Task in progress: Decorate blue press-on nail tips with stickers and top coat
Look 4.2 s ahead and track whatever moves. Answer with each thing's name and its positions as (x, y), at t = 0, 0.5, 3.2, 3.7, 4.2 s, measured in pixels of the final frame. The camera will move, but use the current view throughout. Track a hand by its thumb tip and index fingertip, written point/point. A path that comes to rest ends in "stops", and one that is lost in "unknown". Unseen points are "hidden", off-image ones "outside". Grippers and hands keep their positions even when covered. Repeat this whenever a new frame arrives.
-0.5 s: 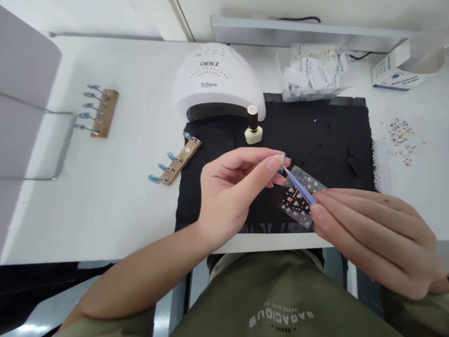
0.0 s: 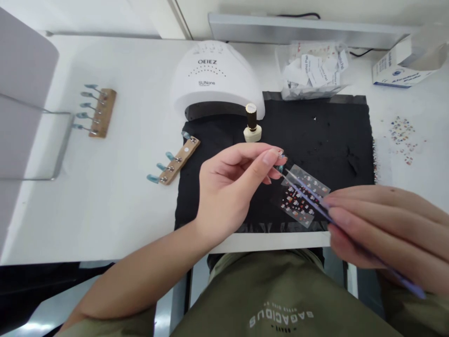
small white nail sticker: (281, 153) (294, 168) (304, 156) (302, 153) hidden
left hand: (284, 147)/(277, 153) (298, 163)/(297, 168) (269, 172)/(269, 163) (274, 169)/(279, 166) (277, 166)/(280, 166)

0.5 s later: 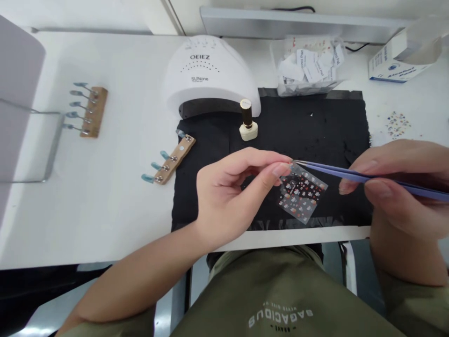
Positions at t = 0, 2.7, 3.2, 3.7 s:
small white nail sticker: (290, 163) (300, 152) (298, 148) hidden
left hand: (293, 158)/(292, 164) (266, 170)/(266, 161) (272, 166)/(276, 164) (274, 163)/(277, 163)

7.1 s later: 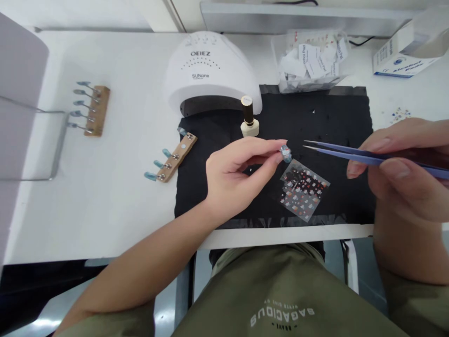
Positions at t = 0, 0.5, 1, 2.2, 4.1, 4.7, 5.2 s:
purple tweezers: (379, 160) (367, 173) (366, 176) (368, 176) hidden (342, 153) (345, 154)
small white nail sticker: (285, 151) (283, 153) (286, 158) (288, 158) (290, 166) (303, 182) (304, 178)
blue press-on nail tip: (286, 154) (286, 156) (287, 159) (286, 158) (291, 167) (304, 182) (305, 178)
left hand: (283, 157)/(291, 149) (288, 158)/(285, 150) (286, 160)/(294, 154) (285, 162)/(293, 155) (288, 166)/(301, 164) (294, 178)/(309, 180) (293, 175)/(303, 178)
right hand: (369, 163)/(376, 142) (345, 176)/(363, 157) (340, 182)/(353, 160) (349, 181)/(360, 161) unknown

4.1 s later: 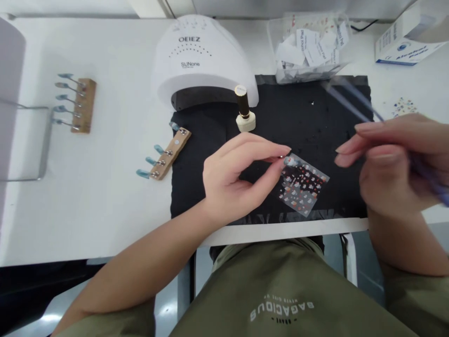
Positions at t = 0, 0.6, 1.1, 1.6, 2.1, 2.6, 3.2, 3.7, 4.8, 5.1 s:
small white nail sticker: (288, 160) (300, 178) (300, 173) (298, 175) (299, 173) (296, 174) (295, 174) (299, 170) (298, 171) (297, 165)
blue press-on nail tip: (289, 161) (301, 177) (303, 173) (299, 175) (300, 173) (296, 174) (295, 174) (300, 170) (299, 171) (299, 166)
left hand: (286, 160)/(299, 157) (292, 172)/(309, 175) (291, 169)/(302, 172) (290, 168)/(299, 172) (290, 169)/(299, 172) (290, 169)/(297, 174) (291, 169)/(297, 176) (289, 168)/(296, 170) (292, 169)/(299, 173) (290, 164)/(296, 167)

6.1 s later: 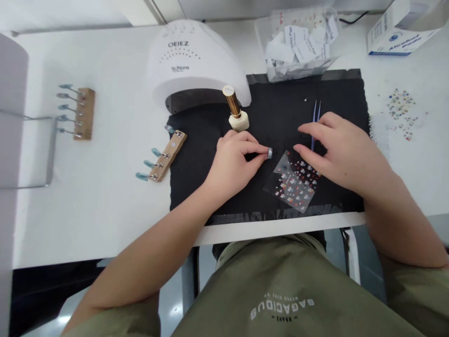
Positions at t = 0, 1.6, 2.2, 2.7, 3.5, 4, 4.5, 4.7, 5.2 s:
wooden holder with blue nail tips: (168, 156) (218, 178) (257, 175) (257, 182) (256, 182) (257, 180) (257, 180) (257, 181) (261, 184)
left hand: (263, 154)/(270, 154) (220, 182)/(229, 162) (261, 173)/(282, 169) (263, 178)/(285, 176) (264, 178)/(278, 177) (262, 178)/(280, 179) (265, 179)/(281, 179) (265, 180)/(283, 180) (271, 180)/(291, 172)
right hand: (297, 147)/(297, 137) (301, 166)/(288, 153) (292, 175)/(277, 179) unknown

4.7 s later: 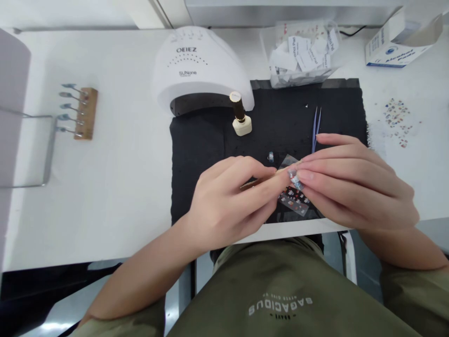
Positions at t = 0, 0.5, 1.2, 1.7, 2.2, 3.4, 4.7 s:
wooden holder with blue nail tips: (262, 184) (266, 188) (269, 191) (269, 189) (268, 185) (266, 175) (164, 170)
left hand: (269, 183)/(287, 185) (275, 184)/(295, 177) (279, 186)/(297, 169) (278, 183)/(297, 170) (276, 182)/(296, 166) (271, 174)/(296, 158) (226, 175)/(230, 158)
right hand: (301, 176)/(294, 187) (301, 180)/(294, 187) (297, 180)/(296, 183) (297, 170)/(299, 171) unknown

